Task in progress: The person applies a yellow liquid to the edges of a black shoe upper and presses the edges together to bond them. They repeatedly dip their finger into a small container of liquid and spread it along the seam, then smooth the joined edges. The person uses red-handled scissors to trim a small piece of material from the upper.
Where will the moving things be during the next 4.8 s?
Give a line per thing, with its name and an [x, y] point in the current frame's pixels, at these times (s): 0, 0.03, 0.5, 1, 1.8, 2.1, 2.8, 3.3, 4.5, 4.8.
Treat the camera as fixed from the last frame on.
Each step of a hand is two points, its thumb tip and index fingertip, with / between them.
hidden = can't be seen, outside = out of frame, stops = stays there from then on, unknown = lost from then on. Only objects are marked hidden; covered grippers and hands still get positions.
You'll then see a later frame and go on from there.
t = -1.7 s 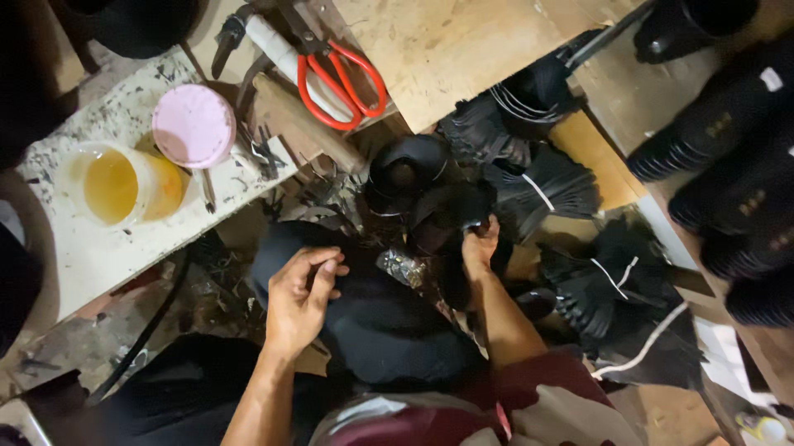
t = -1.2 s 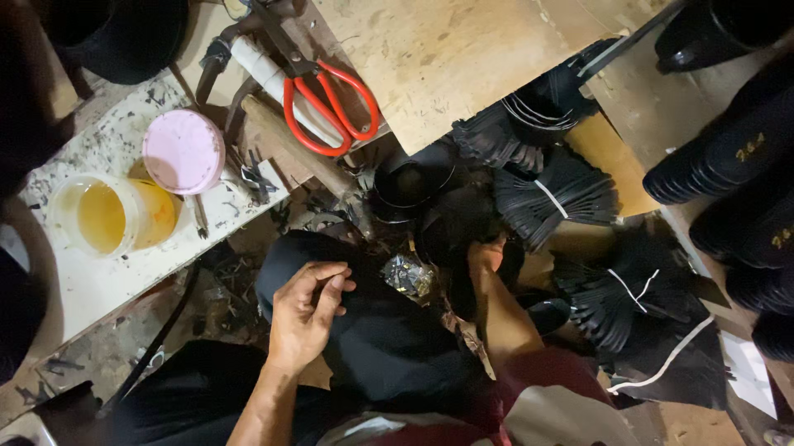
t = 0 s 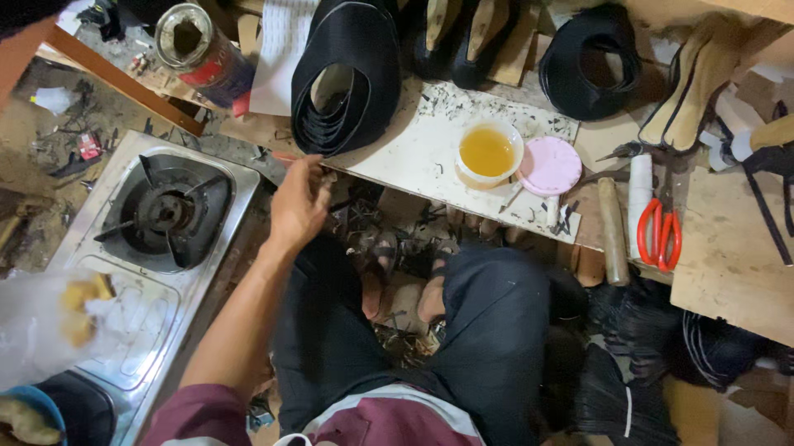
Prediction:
black shoe upper: [337, 99] [337, 99] [339, 95] [308, 114] [385, 307] [384, 333] [372, 325] [343, 297] [362, 239] [375, 244]
left hand: [329, 180]/[319, 151] [328, 176]/[318, 149] [313, 127]/[299, 116] [289, 143]/[293, 137] [418, 247]/[420, 255] [429, 277]/[428, 280] [430, 295]/[423, 282] [400, 283]/[409, 259] [412, 248]/[426, 222] [414, 253]/[431, 228]
right hand: [500, 360]/[533, 342] [502, 361]/[535, 342] [515, 357]/[537, 339] [541, 323]/[559, 307] [455, 278]/[465, 247] [465, 287]/[474, 256] [455, 295]/[462, 264] [447, 265]/[458, 237] [457, 265]/[433, 236] [473, 259]/[437, 236]

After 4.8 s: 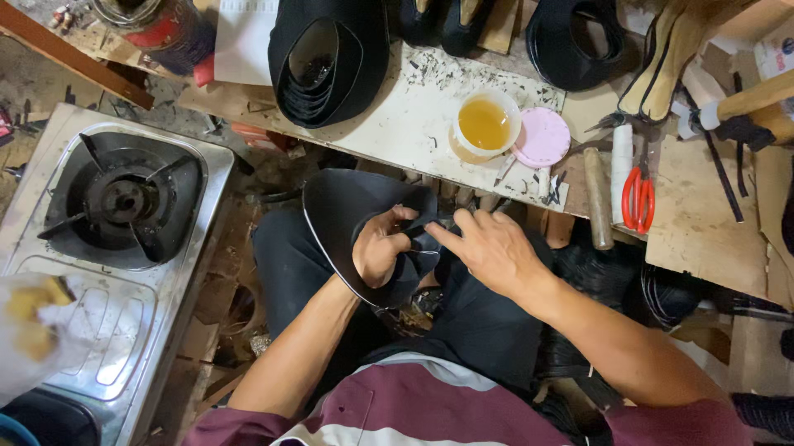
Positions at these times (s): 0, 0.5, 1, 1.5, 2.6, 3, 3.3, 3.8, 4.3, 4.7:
black shoe upper: [366, 235] [357, 242] [348, 239] [361, 259] [407, 255] [388, 258] [349, 256] [390, 262] [349, 245] [394, 248]
left hand: [407, 243]/[421, 216] [402, 246]/[422, 217] [394, 244]/[413, 210] [384, 240]/[397, 210] [410, 232]/[418, 196] [395, 234]/[414, 198] [388, 226]/[401, 192] [391, 233]/[406, 205] [366, 216]/[366, 178] [379, 224]/[366, 192]
right hand: [467, 245]/[432, 226] [463, 260]/[427, 242] [463, 261]/[427, 241] [473, 169]/[492, 129] [439, 265]/[419, 244] [438, 268]/[425, 254] [443, 259]/[417, 238] [435, 276]/[408, 258] [442, 241]/[434, 211] [398, 234]/[404, 198]

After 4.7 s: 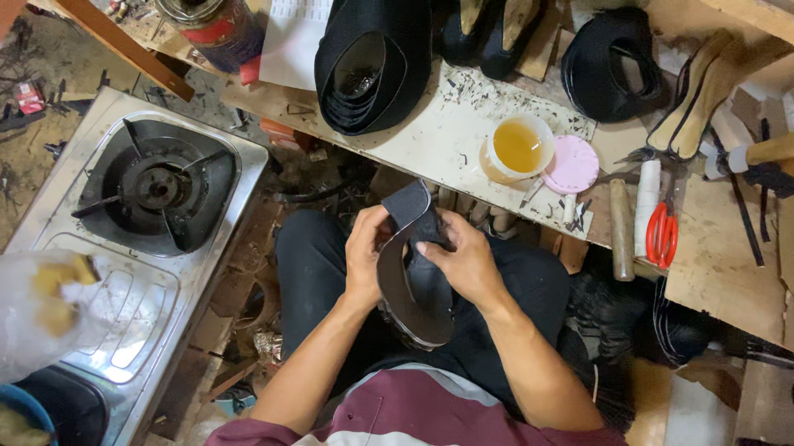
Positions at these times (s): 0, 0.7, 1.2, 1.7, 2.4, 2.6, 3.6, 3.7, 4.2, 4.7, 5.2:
black shoe upper: [416, 263] [431, 271] [332, 277] [336, 259] [345, 253] [376, 286] [322, 264] [342, 276] [381, 282] [388, 235] [392, 265]
left hand: [405, 239]/[396, 205] [416, 238]/[424, 225] [406, 238]/[412, 236] [422, 239]/[432, 238] [420, 228]/[433, 237] [422, 231]/[438, 246] [399, 209]/[410, 216] [409, 207]/[423, 218] [426, 212]/[439, 220] [373, 174]/[374, 154] [406, 196]/[410, 188]
right hand: [420, 249]/[429, 215] [443, 239]/[448, 205] [505, 174]/[529, 147] [456, 261]/[439, 233] [467, 258]/[441, 243] [467, 255]/[445, 232] [468, 237]/[464, 212] [455, 253]/[444, 221] [471, 254]/[449, 236] [521, 197]/[525, 173] [494, 213]/[495, 193]

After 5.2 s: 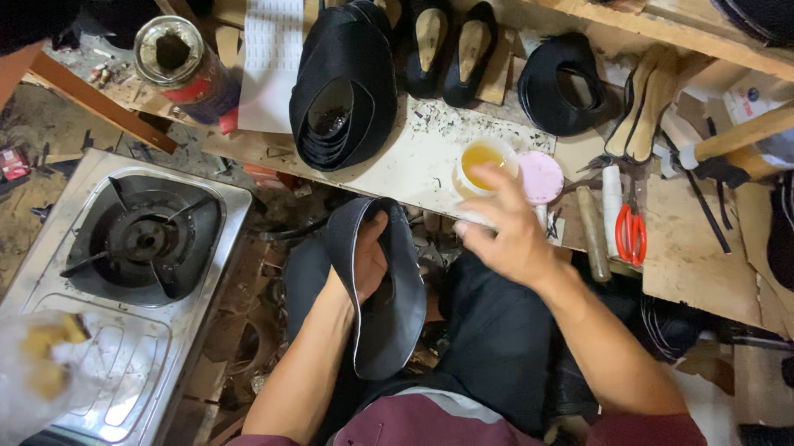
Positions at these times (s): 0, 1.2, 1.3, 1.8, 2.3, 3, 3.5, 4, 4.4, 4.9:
black shoe upper: [377, 287] [399, 298] [400, 297] [409, 295] [390, 290] [372, 275] [372, 280] [370, 276] [361, 281] [372, 285]
left hand: [384, 220]/[387, 212] [409, 245]/[425, 243] [415, 245]/[429, 243] [423, 246]/[437, 240] [419, 253]/[399, 276] [403, 252]/[389, 276] [408, 256]/[395, 274] [406, 259]/[412, 278] [404, 266]/[412, 285] [419, 271]/[433, 278]
right hand: [467, 227]/[466, 208] [457, 284]/[443, 260] [461, 283]/[440, 261] [477, 273]/[454, 255] [463, 257]/[462, 224] [470, 260]/[466, 244] [465, 276]/[444, 268] [453, 268]/[445, 234] [475, 200]/[488, 173] [461, 278]/[438, 267]

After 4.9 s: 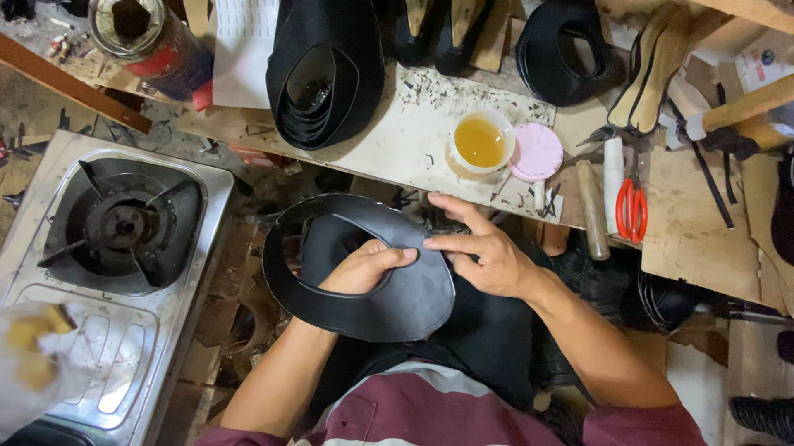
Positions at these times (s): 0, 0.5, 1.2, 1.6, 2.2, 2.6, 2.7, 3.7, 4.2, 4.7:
black shoe upper: [360, 268] [338, 262] [343, 271] [338, 270] [336, 270] [337, 278] [336, 278] [367, 261] [386, 269] [387, 264]
left hand: [409, 252]/[424, 259] [389, 235]/[404, 247] [399, 260]/[413, 261] [398, 248]/[411, 253] [397, 243]/[410, 248] [400, 258]/[414, 258] [399, 255]/[413, 259] [377, 226]/[392, 216] [399, 235]/[414, 236] [409, 241]/[413, 260]
right hand: [453, 259]/[429, 248] [449, 264]/[436, 253] [461, 243]/[441, 230] [456, 259]/[436, 250] [456, 268]/[432, 260] [451, 252]/[429, 256] [453, 253]/[430, 259] [464, 203]/[467, 186] [452, 241]/[428, 227] [448, 258]/[441, 228]

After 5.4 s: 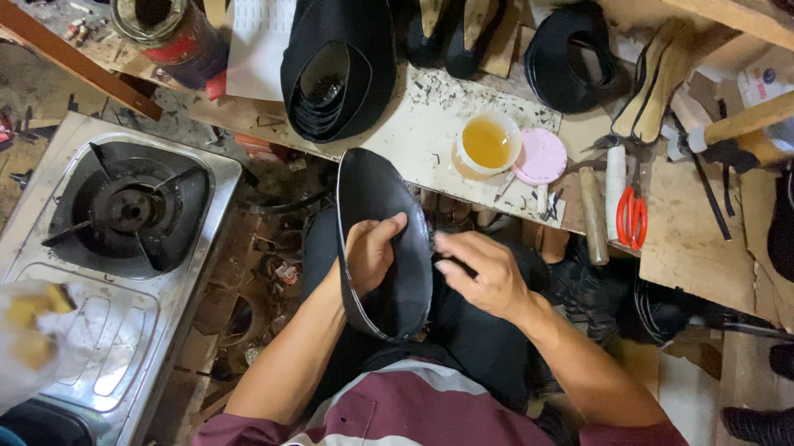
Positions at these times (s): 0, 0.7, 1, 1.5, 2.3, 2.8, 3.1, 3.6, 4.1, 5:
black shoe upper: [385, 245] [367, 233] [383, 229] [378, 218] [362, 240] [436, 266] [540, 356] [537, 421] [497, 403] hidden
left hand: [402, 219]/[392, 246] [398, 228]/[392, 243] [415, 230]/[424, 238] [413, 220]/[427, 216] [407, 223]/[411, 216] [475, 297]/[459, 303] [504, 347]/[509, 334] [487, 307]/[490, 305] [466, 303]/[469, 300] [408, 222]/[411, 212]
right hand: [447, 261]/[437, 241] [463, 212]/[468, 195] [447, 261]/[427, 238] [445, 275]/[426, 276] [418, 321]/[475, 260] [503, 355]/[557, 306] [586, 386]/[668, 374] [555, 430]/[603, 435] [515, 410]/[529, 414] [531, 351]/[547, 351]

